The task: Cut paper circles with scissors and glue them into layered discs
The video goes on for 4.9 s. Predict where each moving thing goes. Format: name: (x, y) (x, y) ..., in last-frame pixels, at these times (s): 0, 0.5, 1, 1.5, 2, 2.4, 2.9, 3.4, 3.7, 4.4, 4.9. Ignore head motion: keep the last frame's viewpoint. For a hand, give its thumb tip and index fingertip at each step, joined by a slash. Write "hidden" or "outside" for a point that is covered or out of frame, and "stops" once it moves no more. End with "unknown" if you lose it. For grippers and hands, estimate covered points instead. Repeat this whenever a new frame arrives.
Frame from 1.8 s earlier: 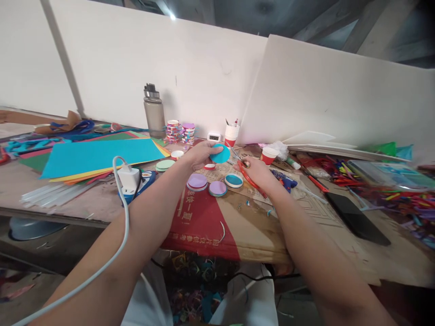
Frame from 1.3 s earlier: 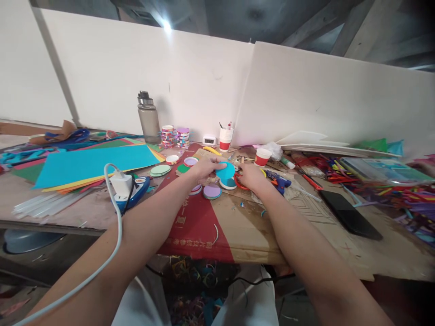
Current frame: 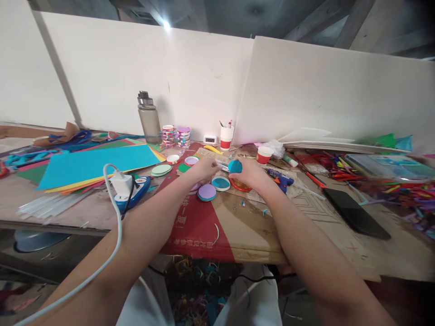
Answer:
blue paper circle: (235, 167) (226, 164) (227, 160) (227, 158) (228, 155) (228, 154) (228, 154) (229, 157) (230, 162) (235, 156) (232, 159)
white-rimmed layered disc: (220, 183) (217, 168) (218, 162) (218, 159) (218, 151) (219, 151) (219, 151) (222, 161) (225, 167) (227, 168) (220, 172)
left hand: (223, 170)/(218, 175) (220, 168)/(217, 165) (231, 158)/(226, 160) (227, 148)/(232, 148) (230, 155)/(231, 145) (232, 156)/(232, 145) (231, 156)/(232, 144) (229, 150)/(234, 149) (228, 150)/(234, 153) (233, 162)/(235, 157) (221, 171)/(222, 168)
right hand: (229, 176)/(233, 164) (222, 173)/(223, 154) (223, 170)/(224, 150) (226, 169)/(224, 147) (227, 165)/(229, 146) (226, 164)/(230, 145) (225, 165)/(228, 144) (230, 157)/(230, 148) (234, 156)/(235, 155) (240, 153)/(245, 154) (237, 156)/(243, 155)

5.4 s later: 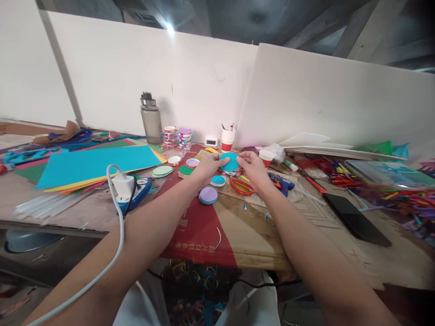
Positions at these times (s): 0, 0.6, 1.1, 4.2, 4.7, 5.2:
blue paper circle: (229, 162) (207, 147) (214, 150) (215, 152) stops
red-handled scissors: (240, 185) (237, 182) (238, 171) (244, 173) stops
left hand: (232, 154)/(227, 160) (209, 141)/(205, 142) (220, 145)/(216, 146) (218, 147)/(216, 147) (221, 148)/(214, 148) (221, 151)/(211, 148)
right hand: (237, 156)/(240, 157) (240, 181)/(238, 169) (227, 168)/(228, 156) (229, 165)/(234, 167) (234, 163)/(234, 163) (231, 165)/(233, 167)

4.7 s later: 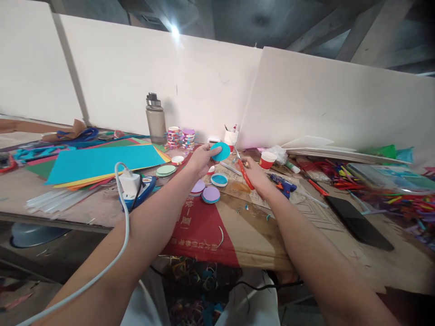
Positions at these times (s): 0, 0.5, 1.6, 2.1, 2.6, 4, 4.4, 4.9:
blue paper circle: (220, 152) (220, 154) (231, 171) (234, 171) (227, 168) (231, 160) stops
red-handled scissors: (244, 171) (244, 173) (241, 188) stops
white-rimmed layered disc: (219, 179) (219, 179) (219, 179) (221, 181) (220, 176) (229, 158) stops
left hand: (224, 148)/(218, 149) (225, 151)/(215, 149) (236, 163)/(227, 168) (217, 178)/(215, 174) (218, 174)/(216, 171) (237, 161)/(237, 154) stops
right hand: (237, 163)/(237, 163) (234, 165)/(236, 167) (229, 181)/(228, 163) (231, 182)/(235, 170) (225, 179)/(228, 163) (228, 169)/(233, 151) (226, 168)/(232, 150) (225, 169)/(232, 148)

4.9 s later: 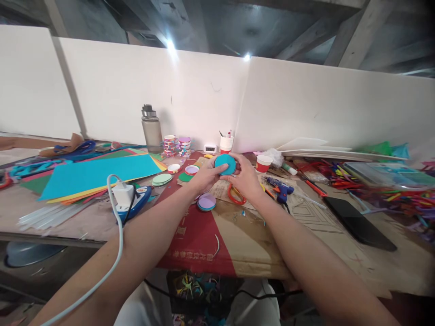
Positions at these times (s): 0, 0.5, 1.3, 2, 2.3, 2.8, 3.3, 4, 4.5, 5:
blue paper circle: (226, 165) (226, 164) (226, 164) (227, 169) (217, 153) (206, 151) (174, 129) (165, 146) (178, 151) hidden
white-rimmed layered disc: (225, 165) (225, 164) (226, 164) (227, 169) (216, 153) (205, 151) (173, 128) (164, 145) (176, 150) (201, 158)
purple-lined paper cup bottom: (192, 169) (192, 169) (192, 169) (192, 169) (192, 169) (192, 169) (192, 169) (197, 164) (202, 160) (209, 161)
left hand: (230, 166)/(231, 161) (227, 160)/(230, 152) (228, 161)/(230, 158) (235, 170)/(233, 167) (219, 152)/(220, 152) (202, 145)/(204, 143) (171, 129)/(170, 126) (162, 145)/(160, 148) (176, 148)/(175, 149) (207, 157)/(208, 155)
right hand: (220, 175)/(226, 154) (224, 173)/(225, 155) (229, 167)/(234, 153) (233, 165)/(233, 168) (233, 162)/(233, 158) (218, 181)/(218, 173) (221, 182)/(220, 178) unknown

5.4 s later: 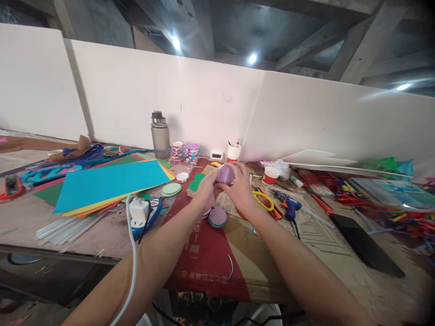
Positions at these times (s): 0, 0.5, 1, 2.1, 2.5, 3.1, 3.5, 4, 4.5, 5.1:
white-rimmed layered disc: (224, 174) (224, 171) (225, 176) (223, 195) stops
small purple paper circle: (217, 216) (217, 216) (217, 216) (217, 216) (219, 215) (221, 186) (224, 181) (233, 173) (235, 182) (235, 180)
red and white paper cup bottom: (181, 177) (181, 177) (181, 177) hidden hidden hidden hidden (212, 164) (227, 177) (225, 178)
left hand: (223, 169)/(225, 169) (226, 174)/(223, 170) (226, 175)/(223, 179) (191, 165)/(189, 165) (187, 165)/(186, 164) (194, 179)/(188, 170) (190, 177)/(185, 170) (216, 168)/(208, 159) (225, 185)/(230, 165) (226, 185)/(230, 173)
right hand: (222, 182)/(224, 164) (230, 173)/(229, 168) (230, 174)/(228, 172) (219, 201)/(218, 193) (222, 228)/(216, 213) (219, 194)/(215, 184) (221, 187)/(219, 180) (231, 174)/(230, 168) (232, 178)/(231, 173) (224, 182)/(223, 175)

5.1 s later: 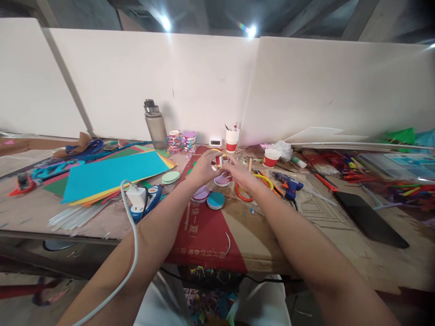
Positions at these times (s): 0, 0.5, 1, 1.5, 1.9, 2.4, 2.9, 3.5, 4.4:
small purple paper circle: (230, 163) (231, 161) (233, 161) (234, 159) (235, 159) (232, 164) (230, 164) (218, 156) (224, 159)
red and white paper cup bottom: (220, 162) (220, 160) (221, 162) (220, 158) (221, 160) (224, 161) (221, 159) (213, 155) (218, 159)
left hand: (222, 170)/(226, 157) (226, 169)/(223, 150) (226, 171)/(224, 157) (225, 166)/(223, 153) (226, 171)/(226, 154) (228, 170)/(228, 152) (225, 171)/(227, 150) (219, 163)/(220, 147) (221, 160)/(227, 150)
right hand: (220, 166)/(219, 160) (220, 162)/(225, 161) (217, 163)/(222, 161) (220, 160)/(225, 160) (220, 162)/(226, 159) (224, 157)/(229, 157) (224, 157)/(228, 157) (227, 178)/(227, 167) (219, 167)/(221, 152)

